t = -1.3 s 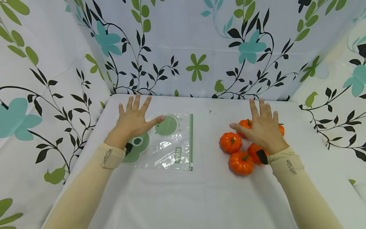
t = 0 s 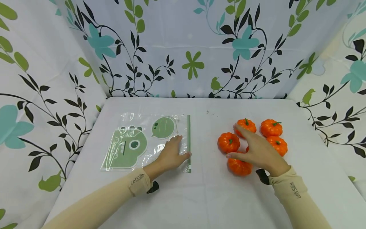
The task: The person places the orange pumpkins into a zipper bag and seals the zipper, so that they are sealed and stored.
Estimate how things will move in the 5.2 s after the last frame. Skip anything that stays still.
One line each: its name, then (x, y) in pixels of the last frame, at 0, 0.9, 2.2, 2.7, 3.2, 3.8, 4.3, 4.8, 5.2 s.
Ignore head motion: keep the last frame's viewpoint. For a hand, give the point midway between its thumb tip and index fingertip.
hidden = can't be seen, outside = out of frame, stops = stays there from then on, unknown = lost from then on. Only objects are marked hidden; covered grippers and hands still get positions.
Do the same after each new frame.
clear zipper bag with green dinosaur print: (148, 142) (149, 142) (147, 132) (150, 123) (152, 122) (154, 123) (152, 125) (145, 128) (143, 129)
small orange pumpkin: (240, 165) (241, 163) (236, 164) (212, 150) (191, 135) (184, 138) (177, 139) (174, 135) (172, 135)
left hand: (182, 144) (188, 151) (176, 144) (170, 141) (168, 134) (171, 133) (174, 137) stops
right hand: (228, 139) (233, 159) (233, 163) (209, 149) (189, 134) (181, 137) (176, 140) (176, 135) (176, 136)

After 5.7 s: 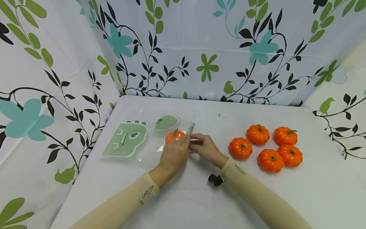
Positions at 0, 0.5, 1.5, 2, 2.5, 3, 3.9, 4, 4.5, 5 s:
small orange pumpkin: (176, 139) (174, 137) (162, 138) stops
small orange pumpkin: (240, 148) (240, 148) (240, 148) (240, 148) (240, 148) (241, 148) (236, 150) (233, 150) (211, 147) (198, 144)
right hand: (185, 141) (186, 140) (178, 142) (202, 139) (231, 136) (237, 143) (233, 149) (230, 150) (209, 147) (195, 144)

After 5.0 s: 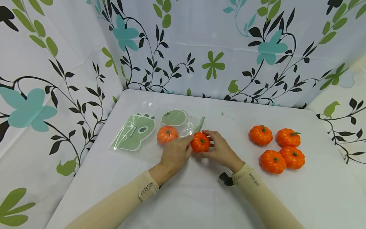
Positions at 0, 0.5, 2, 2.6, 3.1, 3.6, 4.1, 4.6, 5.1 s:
small orange pumpkin: (168, 135) (168, 135) (168, 135) (156, 136) (148, 135) stops
small orange pumpkin: (200, 142) (194, 143) (183, 138) (177, 136) (166, 139) stops
right hand: (197, 142) (189, 144) (195, 141) (189, 141) (181, 141) (197, 139) (245, 137) (274, 148) (277, 158)

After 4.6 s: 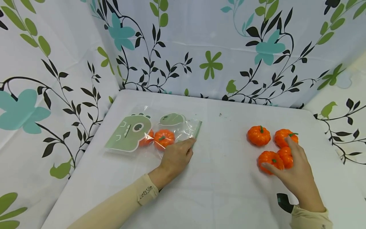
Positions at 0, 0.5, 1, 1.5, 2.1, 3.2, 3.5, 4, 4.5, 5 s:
small orange pumpkin: (270, 163) (270, 163) (270, 163) (270, 163) (269, 161) (226, 142) (209, 140) (195, 141) (186, 141) (178, 141)
right hand: (272, 149) (275, 159) (272, 162) (269, 162) (268, 160) (225, 142) (208, 140) (193, 141) (186, 141) (180, 141)

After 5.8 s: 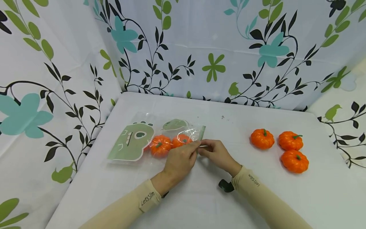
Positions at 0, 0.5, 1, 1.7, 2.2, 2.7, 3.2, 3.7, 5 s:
small orange pumpkin: (160, 146) (153, 148) (150, 151) (154, 150) stops
small orange pumpkin: (182, 143) (175, 144) (170, 142) (173, 141) stops
small orange pumpkin: (262, 139) (262, 139) (262, 139) (262, 139) (262, 139) (262, 139) (262, 139) (262, 138) (226, 148)
right hand: (194, 146) (187, 146) (187, 146) (210, 140) (249, 130) (261, 135) (260, 136) (260, 138) (223, 148)

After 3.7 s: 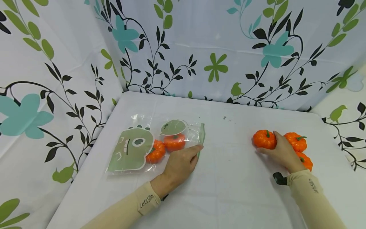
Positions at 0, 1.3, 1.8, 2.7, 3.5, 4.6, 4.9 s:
small orange pumpkin: (174, 142) (174, 142) (174, 142) (174, 142) (166, 132) (162, 130) (158, 129)
small orange pumpkin: (264, 140) (228, 150) (208, 152) (195, 151) (181, 145) (177, 143) (174, 141)
right hand: (262, 139) (225, 149) (204, 151) (192, 153) (184, 143) (190, 147) (188, 145)

